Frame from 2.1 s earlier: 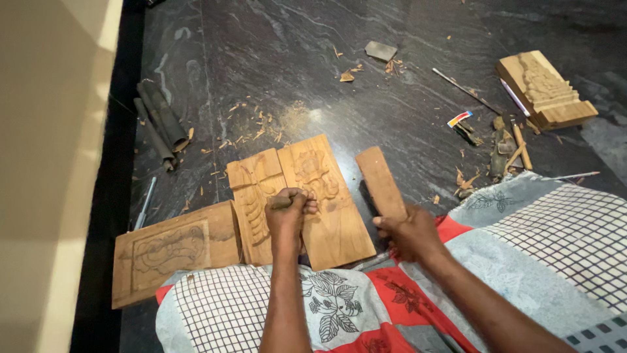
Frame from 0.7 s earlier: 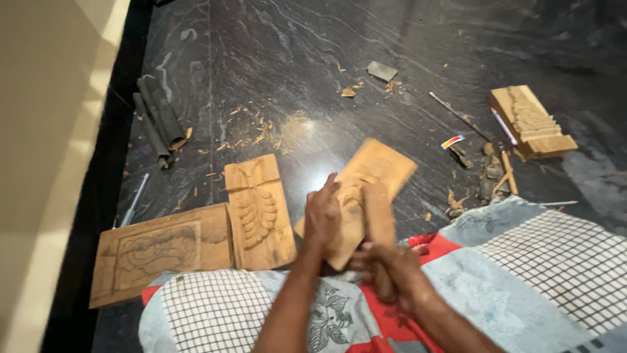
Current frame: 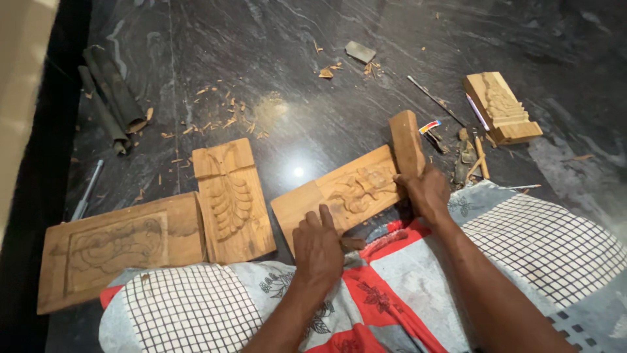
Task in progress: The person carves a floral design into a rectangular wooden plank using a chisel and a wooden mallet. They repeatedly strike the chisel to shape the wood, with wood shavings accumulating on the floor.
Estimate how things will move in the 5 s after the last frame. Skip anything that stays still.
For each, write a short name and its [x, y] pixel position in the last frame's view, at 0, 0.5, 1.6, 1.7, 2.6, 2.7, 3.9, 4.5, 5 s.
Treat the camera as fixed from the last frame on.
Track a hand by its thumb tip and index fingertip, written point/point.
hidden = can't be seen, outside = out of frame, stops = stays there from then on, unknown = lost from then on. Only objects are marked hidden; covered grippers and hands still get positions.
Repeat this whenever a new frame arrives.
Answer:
wooden block mallet: [409, 155] [410, 179] [411, 181] [411, 180] [420, 162] [429, 152] [420, 135] [339, 73] [428, 141]
wooden-handled chisel: [347, 242] [314, 219] [308, 186] [314, 186] [319, 184] [319, 182] [321, 184] [320, 183] [324, 178]
left hand: [336, 231]/[323, 206] [307, 210]/[308, 188] [320, 185]/[325, 181] [325, 183]/[330, 178] [334, 189]/[336, 189] [332, 187]/[336, 187] [335, 190]/[338, 190] stops
right hand: [400, 178]/[417, 177] [399, 202]/[423, 199] [402, 204]/[407, 203] [403, 203]/[408, 203] [409, 184]/[411, 185] [413, 177]/[416, 176] [410, 165]/[424, 150] [357, 134]/[366, 76] [412, 176]/[429, 147]

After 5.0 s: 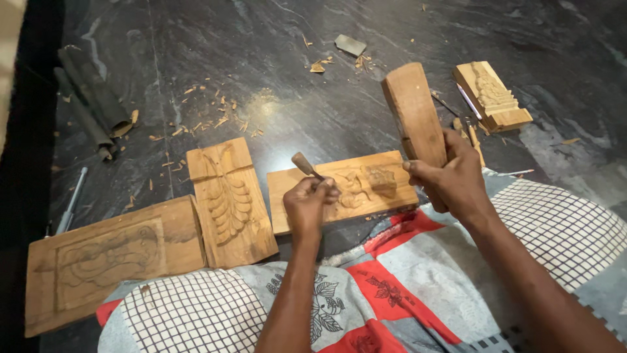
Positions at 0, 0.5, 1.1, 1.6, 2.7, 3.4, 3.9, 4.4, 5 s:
wooden block mallet: [419, 129] [387, 63] [315, 133] [317, 138] [310, 132] [310, 144] [314, 144] [334, 99] [321, 134]
right hand: [407, 164]/[419, 135] [387, 124]/[405, 72] [342, 135]/[306, 111] [340, 136]/[306, 115] [341, 137]/[308, 115] [336, 138]/[299, 123] [341, 139]/[311, 122] [369, 122]/[340, 76] [353, 137]/[319, 113]

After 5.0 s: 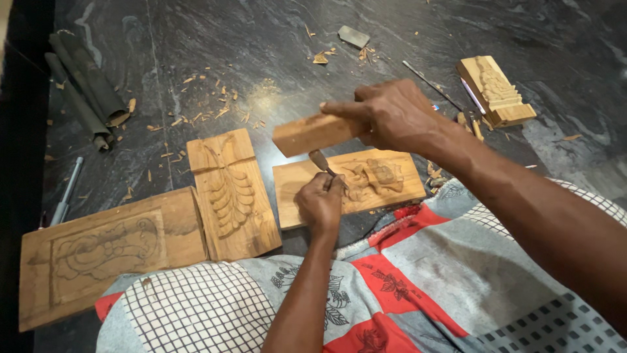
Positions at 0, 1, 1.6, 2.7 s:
wooden block mallet: [327, 129] [372, 90] [315, 127] [322, 109]
right hand: [359, 133]/[326, 108] [403, 123]/[390, 68] [350, 141]/[316, 106] [359, 128]/[328, 91]

